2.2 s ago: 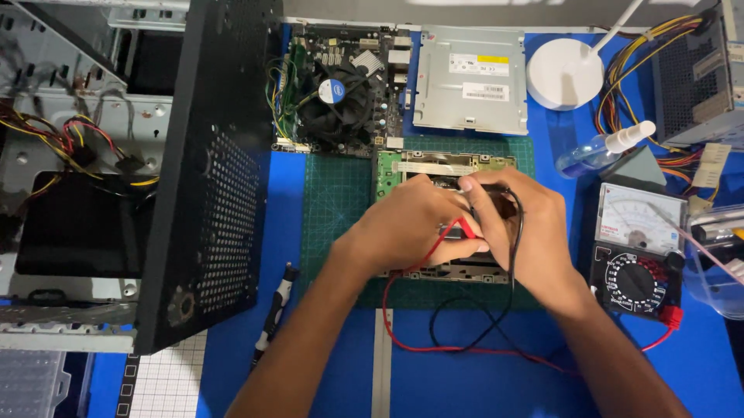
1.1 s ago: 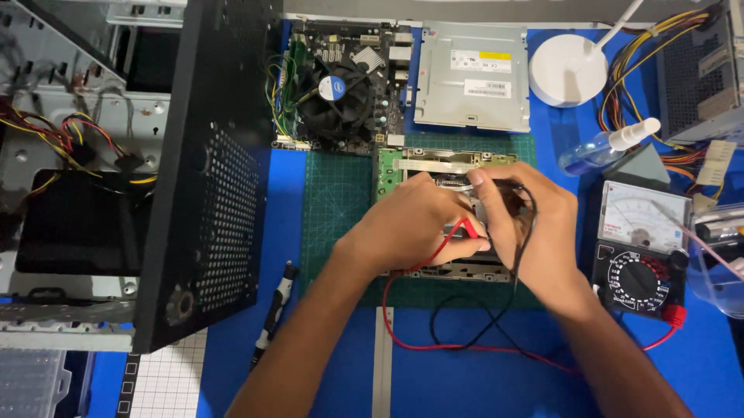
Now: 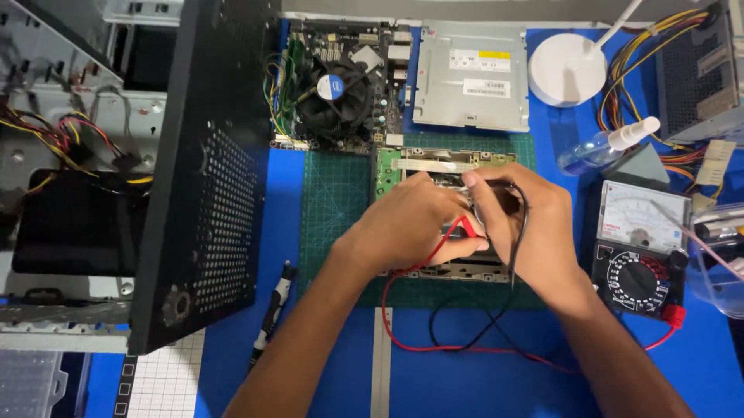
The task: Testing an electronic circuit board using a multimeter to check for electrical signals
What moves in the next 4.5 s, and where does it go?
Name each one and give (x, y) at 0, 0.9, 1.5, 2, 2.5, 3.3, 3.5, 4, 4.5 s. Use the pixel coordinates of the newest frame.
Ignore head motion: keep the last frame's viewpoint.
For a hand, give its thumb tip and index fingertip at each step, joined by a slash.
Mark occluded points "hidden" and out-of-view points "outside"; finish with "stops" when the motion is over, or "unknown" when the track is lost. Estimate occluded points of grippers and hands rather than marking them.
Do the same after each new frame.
red multimeter probe: (468, 228) (412, 181) (410, 171) (409, 165) (407, 165) (406, 164) (406, 165) (406, 163) (399, 158)
left hand: (477, 239)/(462, 241) (432, 197)/(418, 197) (431, 187)/(415, 193) (428, 185)/(413, 189) (428, 184)/(412, 188) (429, 182)/(407, 191) (429, 180)/(405, 192) (429, 181)/(406, 192) (418, 177)/(411, 183)

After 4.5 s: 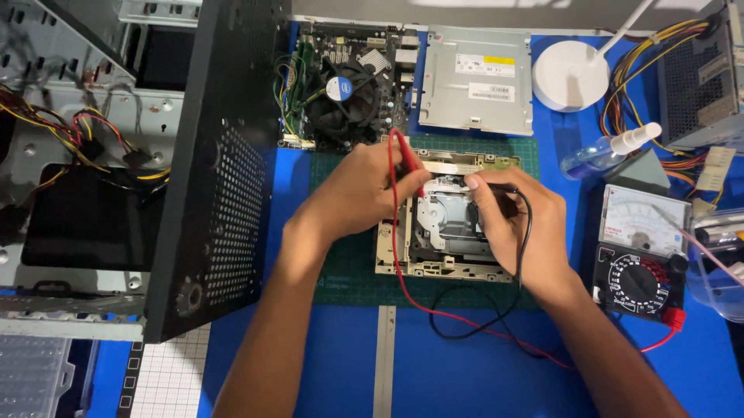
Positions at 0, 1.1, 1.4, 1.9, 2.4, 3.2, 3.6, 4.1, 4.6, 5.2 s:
black multimeter probe: (487, 186) (487, 187) (487, 187) (487, 187) (488, 186) (494, 181) (506, 180) (508, 181) (493, 185) (492, 184)
right hand: (473, 174)/(468, 188) (475, 176)/(469, 188) (476, 174)/(467, 186) (474, 173)/(467, 185) (477, 175)/(471, 189) (481, 173)/(474, 182) (492, 170)/(483, 177) (496, 168)/(487, 179) (480, 178)/(478, 187) (479, 176)/(473, 186)

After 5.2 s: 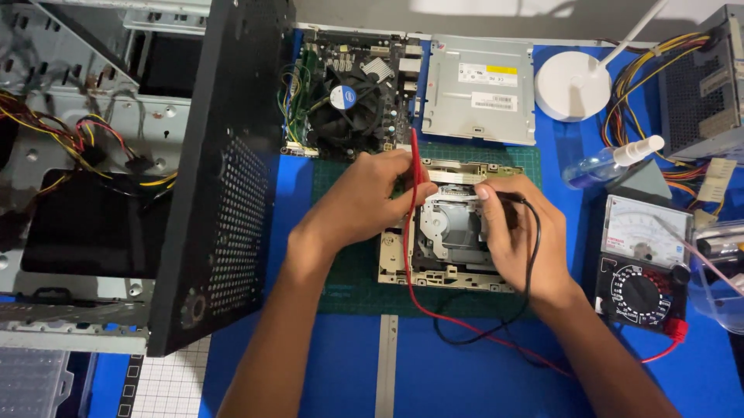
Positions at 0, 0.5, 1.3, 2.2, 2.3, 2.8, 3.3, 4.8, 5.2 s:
red multimeter probe: (418, 167) (419, 168) (405, 147) (421, 153) (422, 152) (423, 154) (429, 162) (444, 180) (440, 172)
black multimeter probe: (495, 194) (491, 196) (491, 196) (484, 204) (484, 204) (481, 205) (503, 195) (512, 193) (493, 196)
left hand: (436, 187)/(426, 187) (434, 189)/(424, 190) (427, 150)/(425, 150) (433, 161)/(432, 152) (435, 163)/(432, 153) (438, 164)/(434, 157) (450, 167)/(447, 160) (455, 189)/(453, 183) (452, 182)/(449, 178)
right hand: (482, 186)/(476, 196) (479, 187)/(476, 197) (481, 185)/(474, 193) (466, 197)/(458, 196) (465, 198)/(458, 195) (462, 199)/(458, 195) (494, 182)/(481, 192) (501, 178)/(488, 188) (481, 188)/(472, 198)

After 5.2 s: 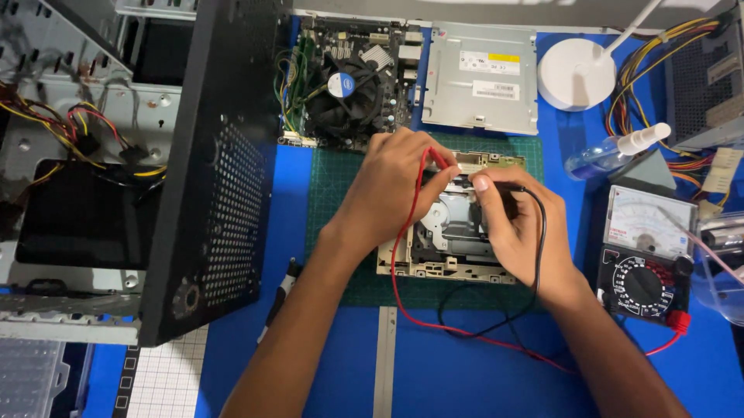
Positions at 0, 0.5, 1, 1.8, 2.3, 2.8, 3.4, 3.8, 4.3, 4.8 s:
black multimeter probe: (494, 185) (500, 181) (511, 180) (506, 181) (531, 180) (549, 172) (500, 226) (498, 228) (504, 223) (496, 224)
right hand: (482, 177)/(472, 187) (487, 175)/(477, 184) (500, 166)/(488, 177) (498, 165)/(485, 180) (524, 170)/(503, 183) (541, 159)/(525, 177) (481, 217)/(493, 289) (481, 219)/(486, 254) (494, 212)/(475, 244) (487, 205)/(472, 236)

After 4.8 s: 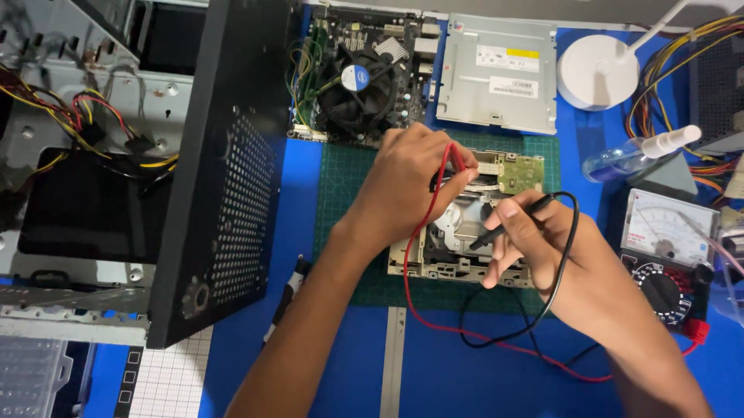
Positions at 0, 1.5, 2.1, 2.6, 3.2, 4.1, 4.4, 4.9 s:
red multimeter probe: (458, 160) (462, 163) (470, 181) (467, 177) (465, 173) stops
black multimeter probe: (509, 222) (528, 203) (524, 195) (511, 202) stops
left hand: (473, 173)/(465, 171) (474, 179)/(470, 165) (479, 193)/(478, 184) (478, 190)/(472, 182) (476, 190)/(473, 177) stops
right hand: (501, 203)/(483, 234) (536, 173)/(511, 210) (523, 172)/(501, 209) (501, 177)/(490, 215) (495, 179)/(501, 223) (498, 179)/(498, 221) (497, 179)/(512, 228) (501, 177)/(496, 213)

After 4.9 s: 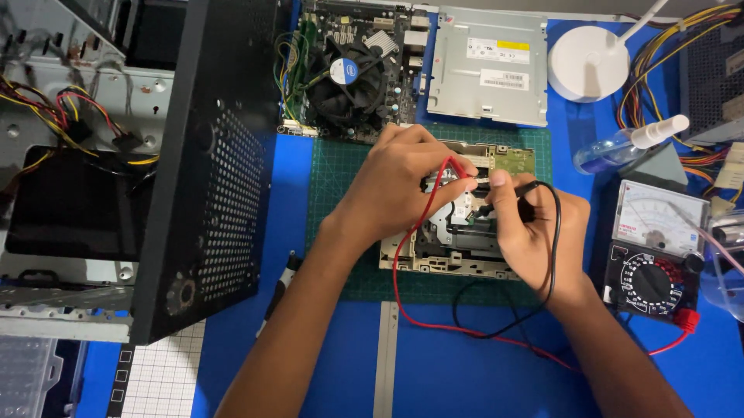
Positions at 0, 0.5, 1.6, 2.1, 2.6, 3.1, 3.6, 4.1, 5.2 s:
red multimeter probe: (459, 170) (460, 169) (458, 166) (452, 162) (448, 173) (453, 179) (454, 186) (458, 193) (450, 189)
black multimeter probe: (508, 197) (510, 197) (495, 214) (494, 219) (490, 218) (492, 218) (493, 219) (493, 224) (489, 225)
left hand: (471, 187)/(466, 173) (470, 185)/(468, 172) (471, 182)/(463, 172) (466, 172)/(450, 177) (464, 186)/(442, 195) (462, 196)/(437, 201) (464, 200)/(439, 208) (464, 204)/(441, 218) (463, 201)/(432, 214)
right hand: (498, 174)/(493, 210) (500, 174)/(493, 206) (483, 196)/(478, 229) (480, 205)/(475, 231) (473, 195)/(486, 240) (471, 194)/(481, 238) (473, 197)/(486, 238) (471, 202)/(484, 240) (471, 209)/(480, 238)

